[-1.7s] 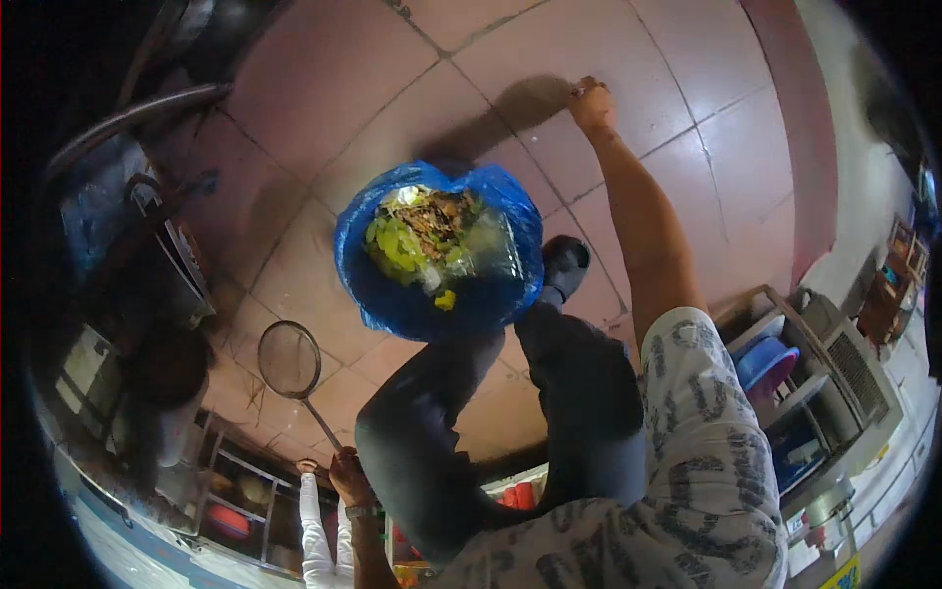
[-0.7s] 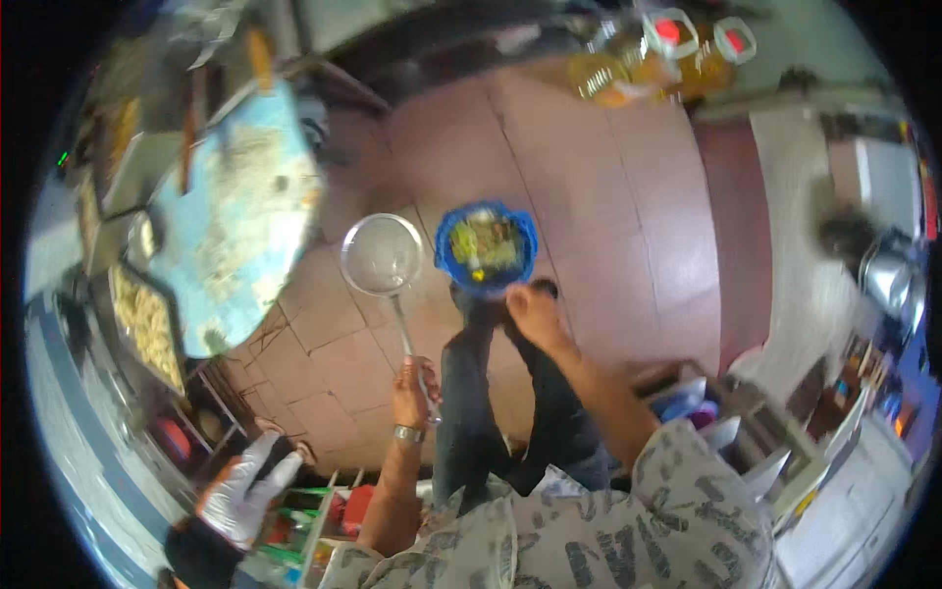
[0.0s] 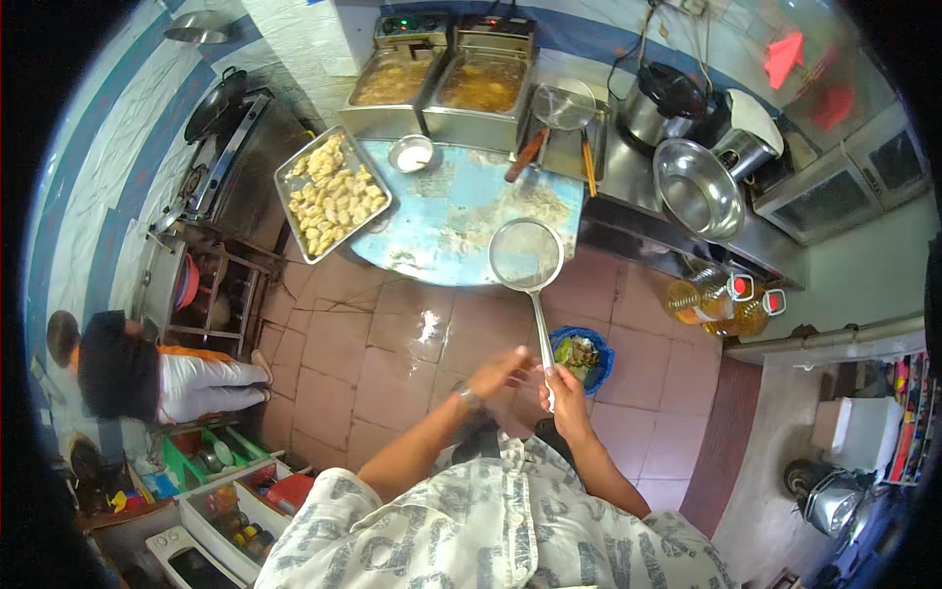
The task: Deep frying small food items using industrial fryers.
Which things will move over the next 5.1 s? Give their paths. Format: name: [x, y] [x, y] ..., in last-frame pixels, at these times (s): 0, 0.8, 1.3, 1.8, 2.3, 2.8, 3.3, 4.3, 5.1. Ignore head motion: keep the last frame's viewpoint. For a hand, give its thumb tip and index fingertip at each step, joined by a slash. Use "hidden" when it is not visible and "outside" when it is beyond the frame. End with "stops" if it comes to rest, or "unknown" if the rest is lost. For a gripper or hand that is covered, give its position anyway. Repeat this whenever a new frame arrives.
long-handled metal mesh skimmer: [533, 289] [509, 171] [552, 115] [551, 123] [555, 135] stops
left hand: [518, 351]/[530, 362] [369, 423]/[378, 427] [326, 317]/[334, 321] [337, 356]/[343, 363] [331, 340]/[337, 346] [347, 339]/[355, 344] [347, 328]/[354, 333] [347, 340]/[355, 346] [355, 340]/[361, 347]
right hand: [550, 371]/[540, 372] [525, 244]/[517, 246] [551, 173]/[546, 173] [555, 161]/[550, 162] [557, 183]/[553, 194] [550, 257]/[550, 267] [525, 282]/[526, 288] [518, 278]/[518, 282] [517, 273]/[519, 276]

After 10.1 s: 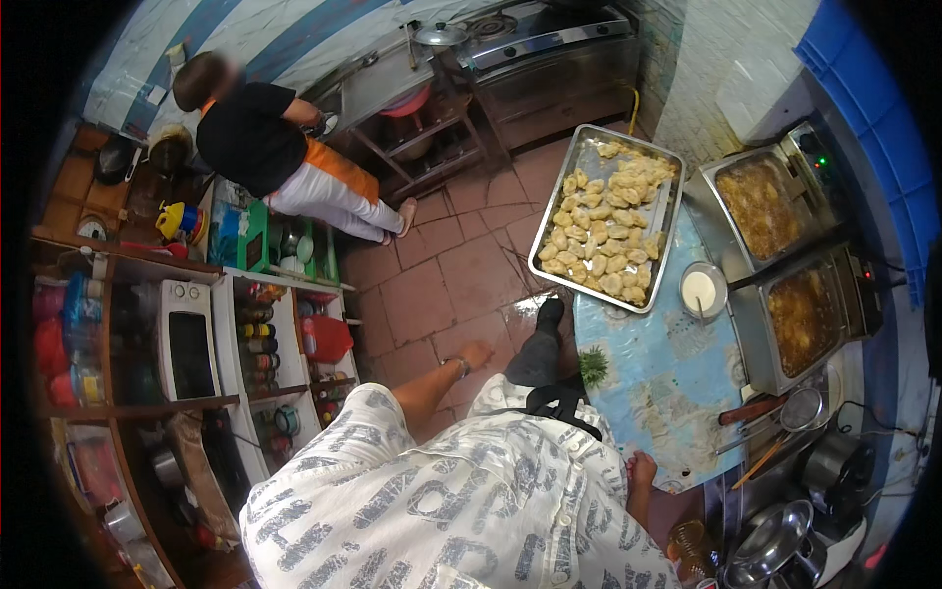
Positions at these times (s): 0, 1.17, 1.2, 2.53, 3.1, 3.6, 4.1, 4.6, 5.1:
left hand: [493, 353]/[491, 358] [493, 352]/[494, 357] [493, 351]/[494, 357] [491, 357]/[490, 363] [500, 352]/[497, 358] [502, 351]/[500, 360] [470, 346]/[470, 341] [487, 327]/[487, 333] [473, 334]/[474, 337]
right hand: [638, 451]/[636, 453] [641, 448]/[639, 450] [641, 448]/[638, 450] [643, 442]/[641, 444] [643, 446]/[640, 449] [646, 452]/[644, 454] [668, 453]/[661, 457] [720, 462]/[712, 465] [739, 439]/[726, 438]

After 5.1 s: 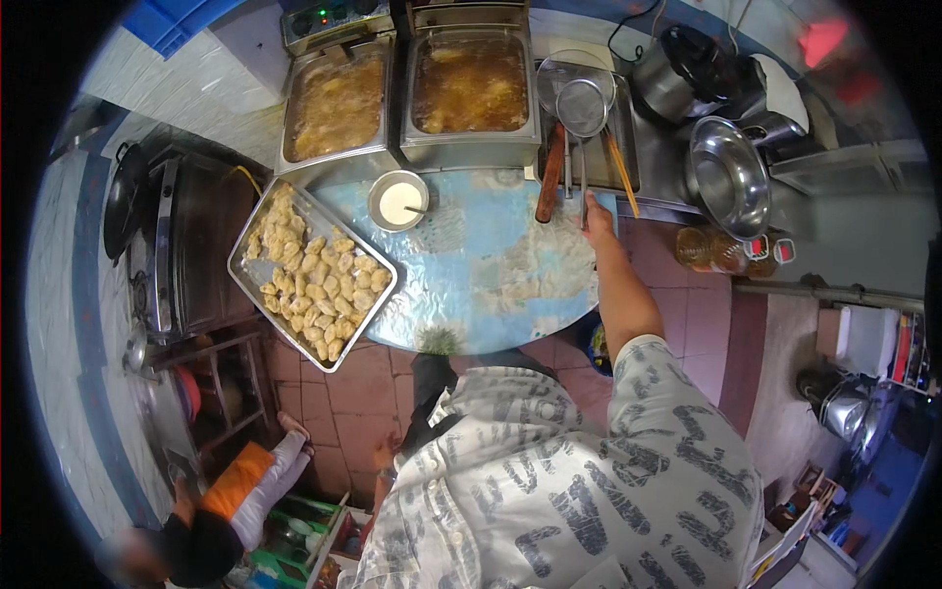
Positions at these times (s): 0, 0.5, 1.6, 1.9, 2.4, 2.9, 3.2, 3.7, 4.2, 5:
long-handled metal mesh skimmer: [581, 135] [588, 138] [627, 134] [502, 104] [328, 108] [345, 81] [331, 72] [336, 119] [330, 119] [322, 142]
left hand: [392, 427]/[397, 426] [384, 433]/[388, 432] [377, 412]/[384, 412] [355, 416]/[363, 414] [346, 435]/[350, 432] [349, 432]/[356, 432] [344, 433]/[352, 432] [322, 409]/[333, 409] [344, 426]/[354, 425] [339, 419]/[348, 418]
right hand: [596, 193]/[590, 207] [604, 185]/[604, 201] [622, 200]/[620, 207] [544, 194]/[542, 188] [410, 155]/[414, 136] [400, 125]/[400, 111] [397, 124]/[401, 109] [421, 178]/[419, 158] [404, 168]/[402, 152] [424, 185]/[422, 169]

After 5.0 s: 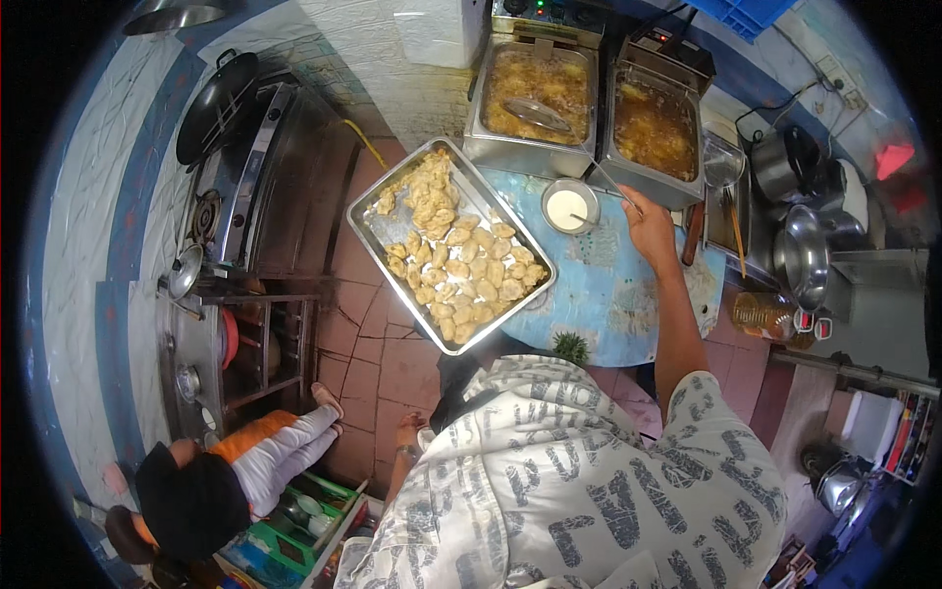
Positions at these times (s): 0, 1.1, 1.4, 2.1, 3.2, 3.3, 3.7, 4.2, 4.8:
long-handled metal mesh skimmer: [562, 127] [572, 112] [586, 108] [554, 133] [598, 95] [597, 96] [586, 100] [582, 98] [579, 106]
right hand: [630, 204]/[626, 189] [621, 195]/[619, 178] [626, 196]/[626, 180] [614, 200]/[610, 183] [632, 181]/[634, 166] [630, 175]/[633, 161] [621, 161]/[623, 149] [615, 156]/[615, 144] [614, 157]/[612, 148]

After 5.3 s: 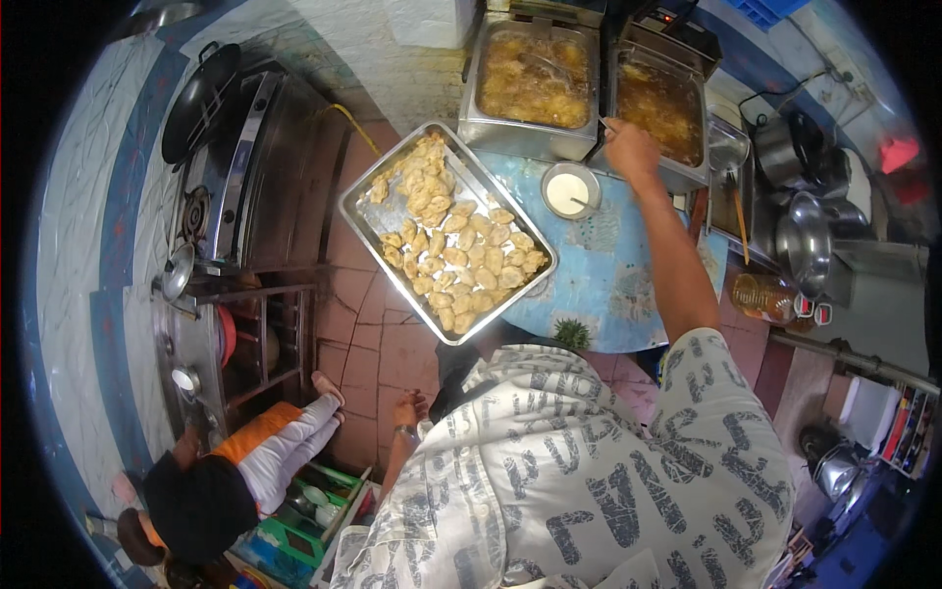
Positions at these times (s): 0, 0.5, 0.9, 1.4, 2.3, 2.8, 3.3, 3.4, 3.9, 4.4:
long-handled metal mesh skimmer: [570, 84] [572, 88] [572, 97] [568, 103] [578, 88] [582, 83] [589, 88] [584, 88] [591, 94] [588, 99]
left hand: [413, 390]/[420, 390] [413, 390]/[420, 390] [413, 390]/[420, 393] [410, 391]/[419, 393] [410, 390]/[418, 394] [411, 392]/[419, 393] [413, 391]/[420, 392] [411, 392]/[419, 393] [407, 379]/[414, 381] [405, 352]/[411, 354]
right hand: [611, 133]/[610, 123] [618, 136]/[615, 124] [623, 126]/[618, 125] [626, 130]/[620, 128] [624, 134]/[622, 127] [620, 137]/[622, 128] [623, 139]/[625, 131] [619, 140]/[622, 132] [615, 147]/[620, 140] [606, 149]/[611, 142]

